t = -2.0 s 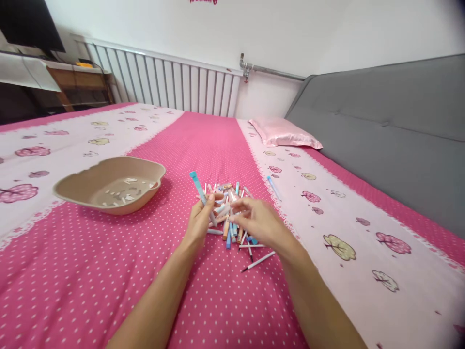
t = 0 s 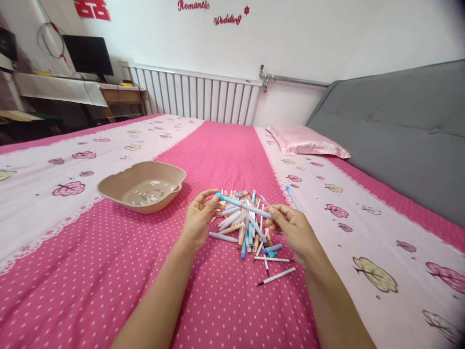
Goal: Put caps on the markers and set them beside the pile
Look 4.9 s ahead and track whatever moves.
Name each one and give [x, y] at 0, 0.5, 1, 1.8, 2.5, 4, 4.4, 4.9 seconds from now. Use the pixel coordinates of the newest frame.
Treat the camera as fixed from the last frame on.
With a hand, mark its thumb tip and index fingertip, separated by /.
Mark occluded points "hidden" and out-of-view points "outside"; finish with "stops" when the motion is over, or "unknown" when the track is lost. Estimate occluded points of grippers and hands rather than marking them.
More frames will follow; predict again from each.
blue-capped marker: [243, 206] [243, 205] [239, 204] [230, 206] [231, 207] [301, 194] [299, 194] [296, 193]
left hand: [220, 197]/[217, 192] [220, 198]/[218, 191] [218, 196]/[215, 190] [231, 203]/[234, 198] [231, 204]/[235, 194] [228, 199]/[227, 197] stops
right hand: [268, 208]/[265, 213] [268, 206]/[265, 214] [261, 213]/[260, 212] [249, 220]/[248, 216] [249, 221]/[248, 216] [306, 201]/[309, 205] [302, 202]/[305, 204] [302, 201]/[303, 203]

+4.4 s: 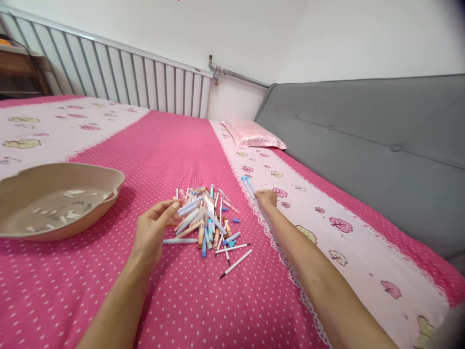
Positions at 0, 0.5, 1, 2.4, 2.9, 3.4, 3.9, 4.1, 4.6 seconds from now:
blue-capped marker: [251, 186] [250, 186] [249, 187] [179, 217] [214, 184] [256, 183] [252, 186] stops
left hand: [181, 205]/[181, 202] [179, 204]/[181, 204] [180, 205]/[182, 205] [162, 202]/[164, 194] [150, 198]/[161, 192] [158, 195]/[173, 200] [159, 196]/[175, 203] stops
right hand: [255, 193]/[257, 194] [254, 192]/[256, 194] [255, 192]/[256, 194] [209, 222]/[204, 220] [230, 199]/[227, 197] [260, 192]/[260, 193] [257, 192]/[257, 194] stops

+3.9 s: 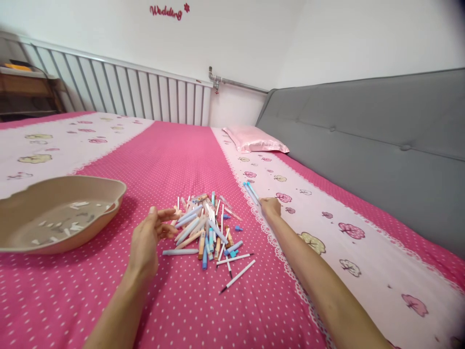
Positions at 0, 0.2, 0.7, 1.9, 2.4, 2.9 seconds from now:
blue-capped marker: [254, 193] [253, 193] [252, 195] [261, 200] stops
left hand: [157, 207]/[174, 213] [156, 207]/[174, 214] [159, 208]/[175, 215] outside unknown
right hand: [260, 198]/[261, 200] [259, 198]/[260, 201] [258, 198]/[258, 202] [349, 296]/[356, 280] [340, 304]/[339, 269] [331, 291]/[339, 273]

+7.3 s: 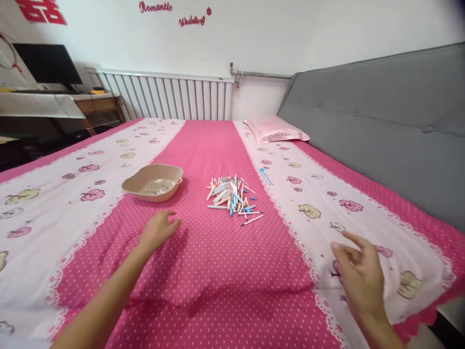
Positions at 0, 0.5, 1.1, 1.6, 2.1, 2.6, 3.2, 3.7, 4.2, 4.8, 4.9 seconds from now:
lavender marker barrel: hidden hidden [224, 182] [221, 178] [215, 187] [225, 178] [221, 175] [222, 177] [232, 178] [237, 182] [237, 181]
thin white marker refill: hidden hidden hidden hidden hidden hidden [243, 190] [243, 190] [248, 169] [252, 163] [251, 163]
left hand: [181, 216]/[175, 213] [226, 189]/[220, 185] [227, 185]/[227, 186] [225, 180]/[225, 179] [218, 186]/[219, 191] [228, 175]/[229, 180] [224, 176]/[224, 180] [225, 178]/[225, 179] [233, 180]/[233, 180] [237, 184]/[238, 183] [237, 184]/[239, 183]
right hand: [332, 243]/[343, 232] [239, 180]/[244, 173] [236, 190]/[232, 184] [233, 181]/[229, 174] [239, 187]/[241, 188] [237, 181]/[233, 176] [247, 178]/[242, 175] [243, 189]/[250, 195] [250, 166]/[251, 170] [257, 159]/[255, 159] [255, 160]/[253, 159]

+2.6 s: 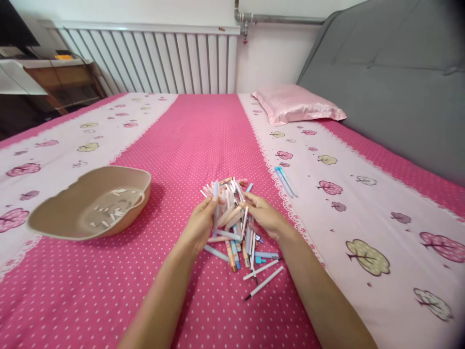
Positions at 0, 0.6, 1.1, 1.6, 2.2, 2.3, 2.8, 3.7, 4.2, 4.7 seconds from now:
lavender marker barrel: [216, 202] [209, 193] [213, 197] [229, 200] [238, 208] [239, 208] [243, 209] [188, 200] stops
thin white marker refill: hidden [250, 217] [249, 218] [261, 186] [272, 179] [269, 180] [255, 184] [188, 181] stops
left hand: [221, 196]/[224, 204] [214, 198]/[216, 201] [216, 202]/[218, 200] [231, 208]/[232, 202] [238, 215]/[241, 208] [239, 215]/[242, 210] [242, 217]/[247, 212] [188, 199]/[194, 196] stops
right hand: [239, 203]/[232, 190] [257, 196]/[248, 188] [248, 215]/[261, 225] [265, 180]/[265, 187] [283, 173]/[278, 169] [279, 174]/[274, 170] [256, 185]/[263, 164] [231, 196]/[222, 191] [224, 189]/[219, 188] [227, 180]/[224, 176]

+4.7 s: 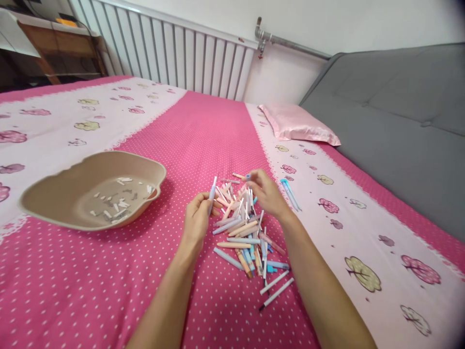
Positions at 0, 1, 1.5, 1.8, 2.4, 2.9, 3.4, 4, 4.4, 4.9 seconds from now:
lavender marker barrel: [212, 197] [247, 210] [251, 213] [251, 213] [255, 211] [253, 231] stops
thin white marker refill: [215, 181] [256, 203] [261, 205] hidden hidden hidden hidden hidden hidden hidden
blue marker cap: [246, 178] [277, 197] [282, 192] [277, 194] [268, 190] [263, 194] stops
left hand: [213, 200]/[218, 198] [241, 216]/[246, 220] [244, 218]/[250, 222] [245, 218]/[251, 222] [257, 214]/[256, 211] [259, 216]/[263, 220] [257, 216]/[266, 221] [260, 217]/[264, 221] [263, 219]/[261, 222] [260, 215]/[261, 219]
right hand: [249, 184]/[245, 179] [277, 200]/[275, 192] [285, 189]/[283, 183] [279, 190]/[277, 184] [263, 199]/[258, 189] [264, 202]/[253, 191] [264, 204]/[250, 194] [263, 206]/[253, 195] [259, 209]/[255, 199] [263, 202]/[250, 193]

